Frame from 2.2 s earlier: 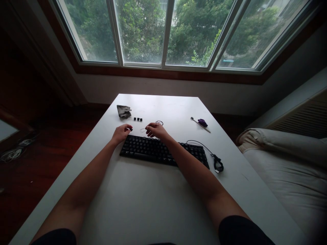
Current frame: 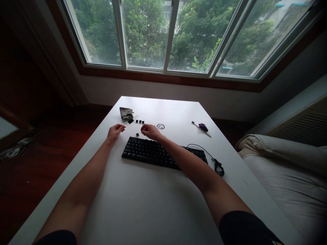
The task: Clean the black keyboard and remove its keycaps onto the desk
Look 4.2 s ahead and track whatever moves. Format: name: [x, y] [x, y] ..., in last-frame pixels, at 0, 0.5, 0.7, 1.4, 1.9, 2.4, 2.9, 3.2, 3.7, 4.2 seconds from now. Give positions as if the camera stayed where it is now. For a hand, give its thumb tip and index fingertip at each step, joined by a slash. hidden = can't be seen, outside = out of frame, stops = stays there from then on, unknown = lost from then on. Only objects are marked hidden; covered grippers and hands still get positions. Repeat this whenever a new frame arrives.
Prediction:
black keycap: [137, 135] [137, 133] [138, 133] [139, 131] [140, 130] [147, 125] [148, 126] [148, 125] [145, 122] [144, 122]
right hand: [142, 132]/[141, 132] [138, 133]/[138, 132] [139, 132]/[138, 132] [143, 130]/[141, 129] [141, 132]/[140, 130] [148, 127]/[146, 125] [151, 126]/[148, 124] [148, 126]/[148, 125] [145, 122]/[145, 121] [145, 122]/[145, 121]

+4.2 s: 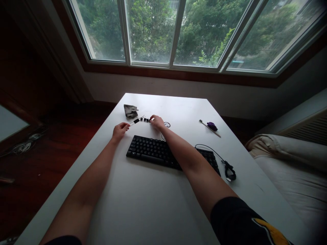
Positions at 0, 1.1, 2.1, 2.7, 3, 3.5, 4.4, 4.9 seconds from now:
wire keycap puller with black handle: [136, 121] [136, 121] [138, 121] [137, 120] [137, 121] [157, 124] [161, 133] [160, 135]
left hand: [130, 125]/[130, 126] [130, 125]/[130, 125] [131, 125]/[131, 126] [131, 125]/[130, 125] [131, 125]/[130, 125] [148, 129]/[149, 130] [151, 137]/[152, 138] [153, 141]/[154, 142]
right hand: [150, 121]/[151, 119] [149, 121]/[149, 118] [147, 119]/[149, 118] [148, 120]/[149, 117] [152, 121]/[152, 118] [162, 126]/[159, 124] [161, 133]/[159, 132] [160, 135]/[159, 135]

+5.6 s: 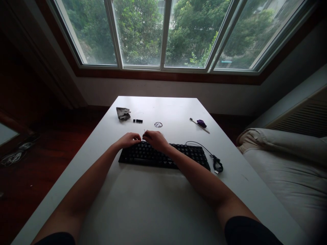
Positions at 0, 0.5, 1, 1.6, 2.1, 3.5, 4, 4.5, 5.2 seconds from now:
wire keycap puller with black handle: [145, 137] [146, 135] [147, 134] [148, 131] stops
left hand: [141, 141]/[141, 142] [141, 140]/[142, 141] [142, 141]/[142, 141] [144, 135]/[144, 138] [143, 131]/[143, 134] [138, 132]/[138, 134] [136, 128]/[137, 128] [137, 130]/[138, 129] [139, 131]/[139, 130]
right hand: [144, 137]/[143, 138] [145, 137]/[144, 137] [146, 136]/[145, 136] [149, 129]/[149, 132] [154, 130]/[152, 127] [149, 134]/[149, 134] [152, 133]/[150, 133] [152, 133]/[150, 131] [153, 127]/[154, 131]

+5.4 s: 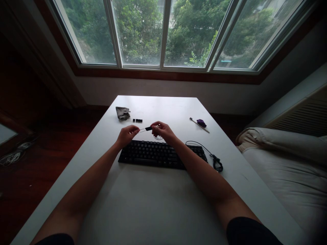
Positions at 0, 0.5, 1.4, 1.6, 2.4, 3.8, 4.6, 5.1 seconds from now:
wire keycap puller with black handle: [149, 129] [150, 131] [148, 134] [146, 137] [145, 137] [150, 130] [151, 130] [148, 133]
black keycap: hidden hidden hidden hidden hidden [145, 136] [143, 134] [140, 130]
left hand: [139, 131]/[139, 131] [143, 135]/[143, 134] [135, 140]/[134, 141] [135, 141]/[134, 141] [137, 141]/[136, 142] [143, 138]/[144, 136] [142, 136]/[144, 134] [139, 132]/[141, 129]
right hand: [152, 127]/[152, 127] [149, 132]/[148, 131] [146, 137]/[145, 137] [145, 139]/[143, 138] [144, 140]/[142, 140] [148, 133]/[147, 133] [148, 133]/[147, 132] [149, 133]/[148, 134]

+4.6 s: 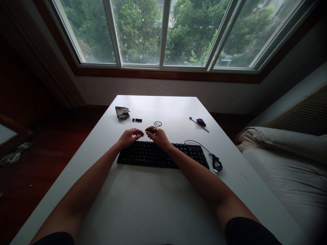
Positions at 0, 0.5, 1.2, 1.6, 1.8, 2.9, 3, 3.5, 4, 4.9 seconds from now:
black keycap: [142, 134] [139, 130] [148, 128] [146, 123] [146, 122] [146, 121] [146, 122] [147, 122] [148, 122] [148, 125]
left hand: [141, 136]/[143, 133] [138, 132]/[140, 129] [135, 131]/[136, 127] [128, 130]/[129, 129] stops
right hand: [147, 132]/[146, 131] [148, 133]/[147, 134] [149, 131]/[151, 129] [147, 126]/[149, 126] [146, 125]/[148, 126] [147, 122]/[148, 122] [147, 122]/[149, 122] [148, 121]/[149, 123] [148, 122]/[149, 124] [148, 125]/[150, 125]

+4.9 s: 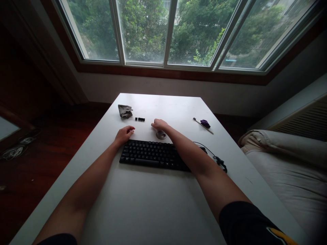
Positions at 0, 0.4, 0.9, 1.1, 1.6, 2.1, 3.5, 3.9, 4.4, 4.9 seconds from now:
black keycap: [152, 125] [152, 124] [148, 125] [148, 126] [149, 128] [144, 125] [146, 126] stops
left hand: [134, 131]/[135, 130] [134, 131]/[135, 130] [140, 131]/[141, 129] [146, 129]/[146, 127] [149, 129]/[149, 129] [145, 126]/[145, 127] [146, 125]/[145, 127] [145, 126]/[144, 128] [142, 127]/[142, 128] [138, 129]/[139, 129]
right hand: [152, 125]/[154, 125] [153, 125]/[154, 124] [151, 127]/[150, 126] [150, 128]/[149, 127] [151, 131]/[150, 129] [154, 129]/[152, 124] [152, 129]/[151, 129] [151, 129]/[150, 127] [149, 132]/[151, 130] [148, 128]/[147, 128]

